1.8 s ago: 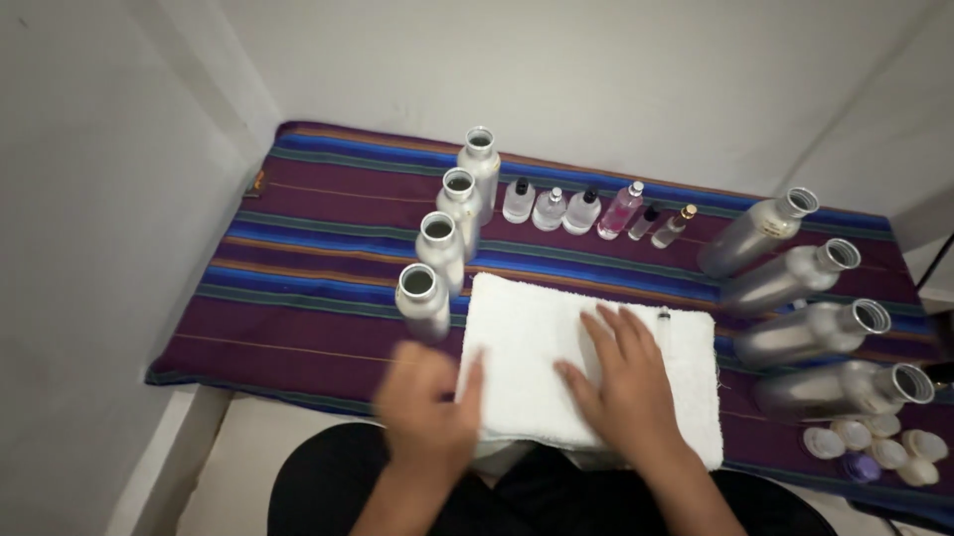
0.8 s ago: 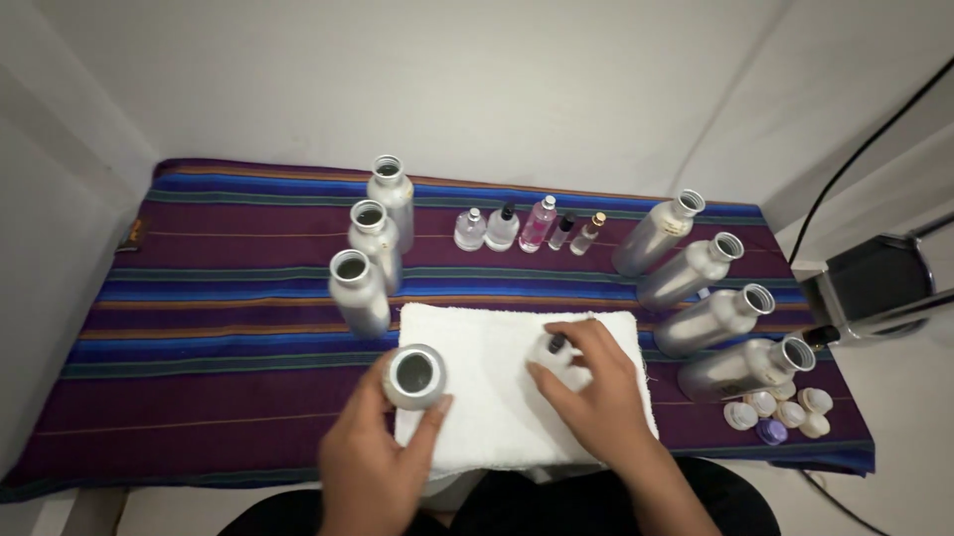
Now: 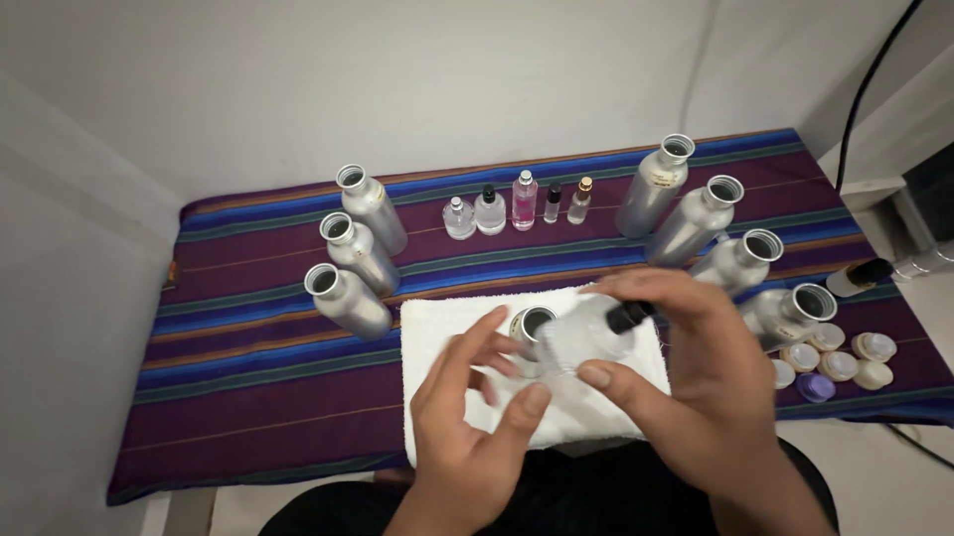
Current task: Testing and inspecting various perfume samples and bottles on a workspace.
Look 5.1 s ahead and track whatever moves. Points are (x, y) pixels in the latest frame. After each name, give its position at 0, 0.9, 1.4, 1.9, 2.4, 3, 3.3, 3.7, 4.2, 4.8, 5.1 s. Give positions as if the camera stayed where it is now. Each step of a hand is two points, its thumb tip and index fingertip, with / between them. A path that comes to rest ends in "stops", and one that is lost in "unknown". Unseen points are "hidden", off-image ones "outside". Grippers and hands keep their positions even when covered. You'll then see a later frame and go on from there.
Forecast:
ribbed glass perfume bottle: (581, 337) (507, 347) (497, 340) (497, 343) (479, 338) (482, 341) (481, 334) (492, 290) (497, 287) (508, 279) (507, 277)
black spray pump: (628, 316) (540, 318) (526, 298) (568, 287) (604, 277) (549, 281) (546, 284) (535, 284) hidden hidden hidden
left hand: (541, 387)/(502, 311) (513, 373)/(503, 328) (491, 363)/(489, 320) (490, 367)/(490, 322) (478, 363)/(471, 319) (491, 360)/(479, 325) (492, 343)/(481, 307) (530, 293)/(511, 274) (520, 268)/(515, 257) (546, 290)/(524, 246) (534, 287)/(525, 249)
right hand: (585, 369)/(623, 294) (534, 324)/(530, 322) (560, 321)/(538, 308) (584, 312)/(574, 295) (595, 297)/(606, 262) (539, 290)/(547, 261) (535, 292)/(545, 262) (541, 287)/(551, 261) stops

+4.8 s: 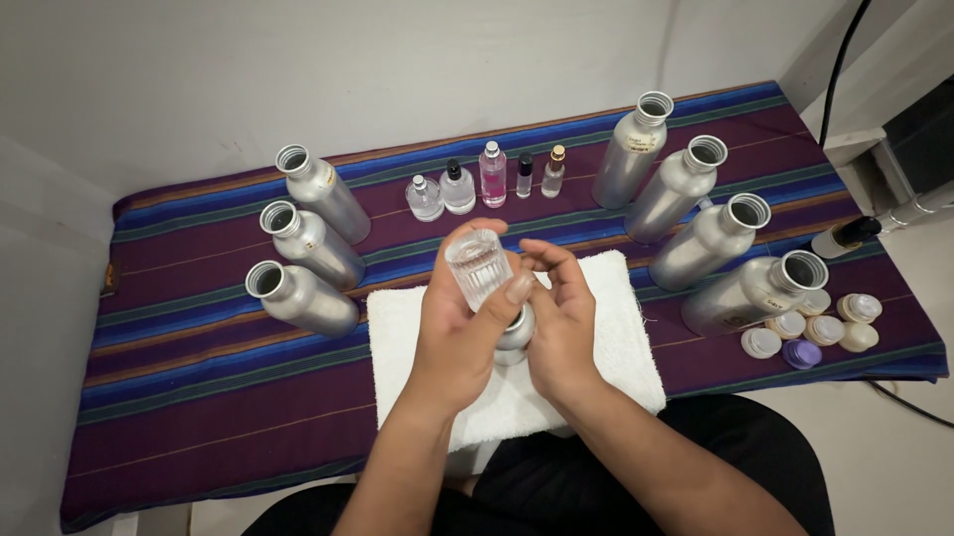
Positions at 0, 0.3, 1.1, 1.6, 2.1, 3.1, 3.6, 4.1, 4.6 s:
black spray pump: hidden hidden hidden hidden (548, 304) (552, 333) stops
left hand: (523, 278)/(496, 229) (509, 276)/(498, 232) (492, 273)/(498, 235) (493, 273)/(497, 234) (495, 282)/(494, 240) (498, 281)/(491, 239) (513, 281)/(504, 238) stops
right hand: (527, 276)/(530, 246) (526, 275)/(528, 244) (530, 279)/(532, 245) (529, 277)/(532, 246) (541, 310)/(533, 282) (573, 513)/(542, 469) outside/(532, 503) unknown

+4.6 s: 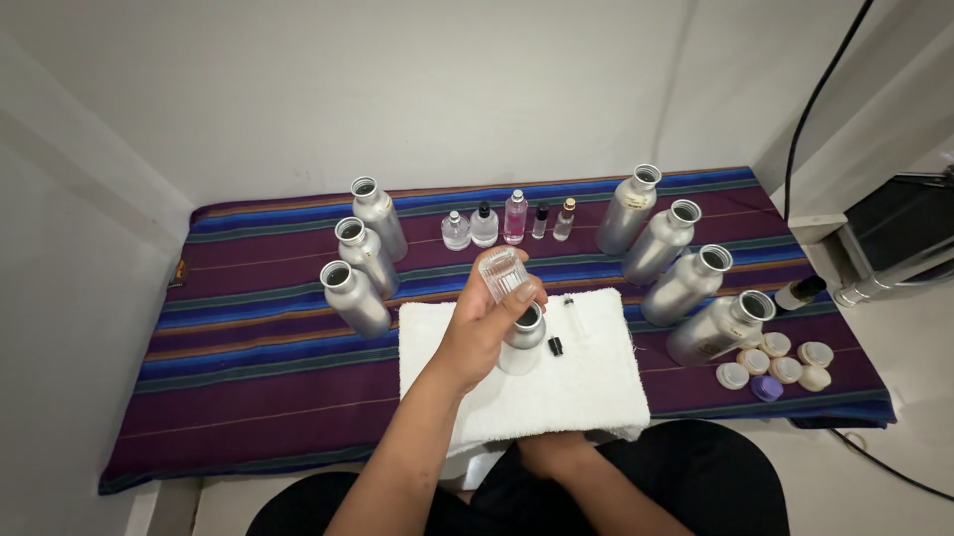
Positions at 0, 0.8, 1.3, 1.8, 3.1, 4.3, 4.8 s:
ribbed glass perfume bottle: (505, 275) (501, 287) (464, 333) (474, 354) (484, 372) (438, 272) (414, 234)
black spray pump: (555, 345) (555, 345) (564, 353) (578, 365) (529, 375) (437, 257) (410, 219)
left hand: (528, 285)/(522, 256) (508, 289)/(495, 270) (444, 340)/(450, 324) (482, 382)/(462, 344) (514, 418)/(495, 369) (456, 278)/(425, 253) (464, 284)/(437, 258)

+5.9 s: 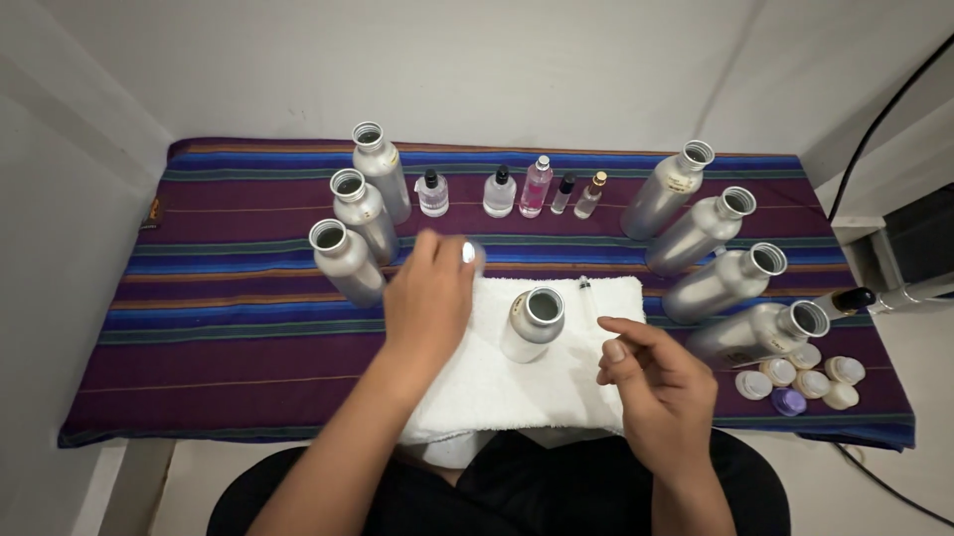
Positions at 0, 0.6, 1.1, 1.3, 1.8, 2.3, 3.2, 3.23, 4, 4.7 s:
round clear glass perfume bottle: (471, 264) (450, 293) (500, 343) (504, 346) (504, 344) (500, 335) (508, 305) (508, 301) (540, 265) (537, 264)
silver spray pump: (468, 252) (452, 277) (528, 325) (536, 326) (559, 330) (623, 304) hidden hidden hidden hidden
left hand: (476, 262)/(461, 254) (470, 308)/(452, 270) (524, 361)/(495, 309) (529, 368)/(501, 309) (531, 371)/(500, 307) (525, 360)/(494, 302) (528, 332)/(509, 251) (527, 329)/(506, 241) (570, 266)/(567, 234) (565, 269)/(559, 232)
right hand: (610, 345)/(605, 324) (617, 344)/(607, 327) (538, 331)/(536, 318) (542, 339)/(535, 337) (544, 340)/(538, 322) (623, 299)/(623, 300) (524, 346)/(554, 290) stops

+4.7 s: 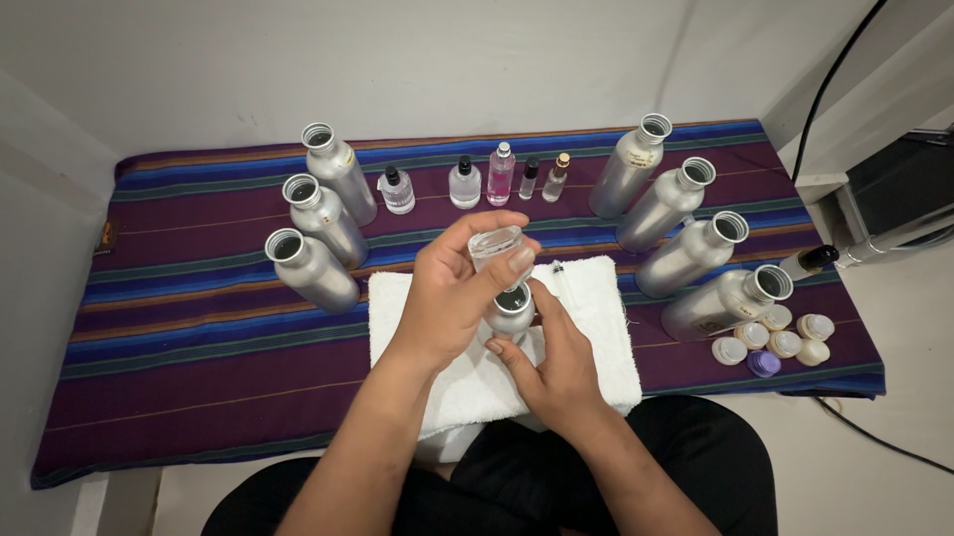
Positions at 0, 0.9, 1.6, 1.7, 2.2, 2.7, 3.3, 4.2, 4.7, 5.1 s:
aluminum bottle: (510, 313) (510, 313) (510, 313) (510, 313) (510, 313) (510, 313) (511, 309) (284, 364) (283, 349) (294, 338)
round clear glass perfume bottle: (499, 255) (469, 291) (461, 325) (462, 328) (451, 322) (441, 319) stops
left hand: (526, 258)/(519, 220) (491, 304)/(464, 262) (485, 360)/(463, 298) (485, 362)/(460, 301) (477, 345)/(446, 300) (457, 338)/(432, 296) (545, 317)/(516, 278) (288, 351)/(267, 344) (291, 342)/(252, 302) (468, 345)/(426, 287)
right hand: (492, 342)/(526, 278) (492, 342)/(528, 278) (545, 317)/(546, 292) (548, 310)/(550, 294) (562, 304)/(566, 286) (547, 321)/(557, 305) (546, 316)/(555, 290) (541, 325)/(551, 291) (539, 326)/(550, 297) (538, 326)/(547, 306)

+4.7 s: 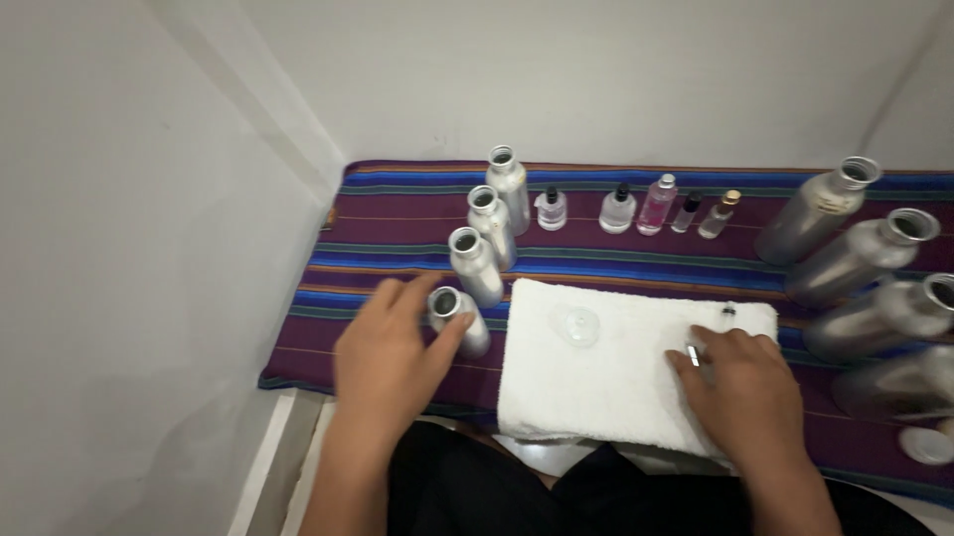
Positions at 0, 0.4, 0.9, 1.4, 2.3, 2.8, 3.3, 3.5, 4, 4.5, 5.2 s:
round clear glass perfume bottle: (575, 326) (575, 326) (596, 325) (597, 326) (587, 333) (615, 317) (625, 294) (626, 294) (625, 295) (635, 300) (641, 307)
aluminum bottle with label: (897, 387) (897, 387) (897, 387) (950, 370) (630, 342) (645, 339) (641, 344) (638, 343) (638, 343) (640, 348) (639, 354)
left hand: (466, 315)/(441, 279) (605, 356)/(571, 296) (610, 346)/(588, 301) (612, 347)/(590, 299) (591, 358)/(587, 303) (623, 351)/(604, 251) (641, 306)/(635, 265) (635, 298)/(634, 260) (638, 298)/(637, 259) (651, 314)/(653, 275) (658, 330)/(661, 280)
right hand: (676, 358)/(693, 332) (676, 358)/(688, 340) (792, 350)/(839, 334) (905, 394)/outside (604, 374)/(637, 317) (612, 372)/(643, 315) (611, 375)/(646, 314) (611, 376)/(646, 315) (609, 376)/(645, 315) (610, 375)/(646, 312) (612, 374)/(642, 320)

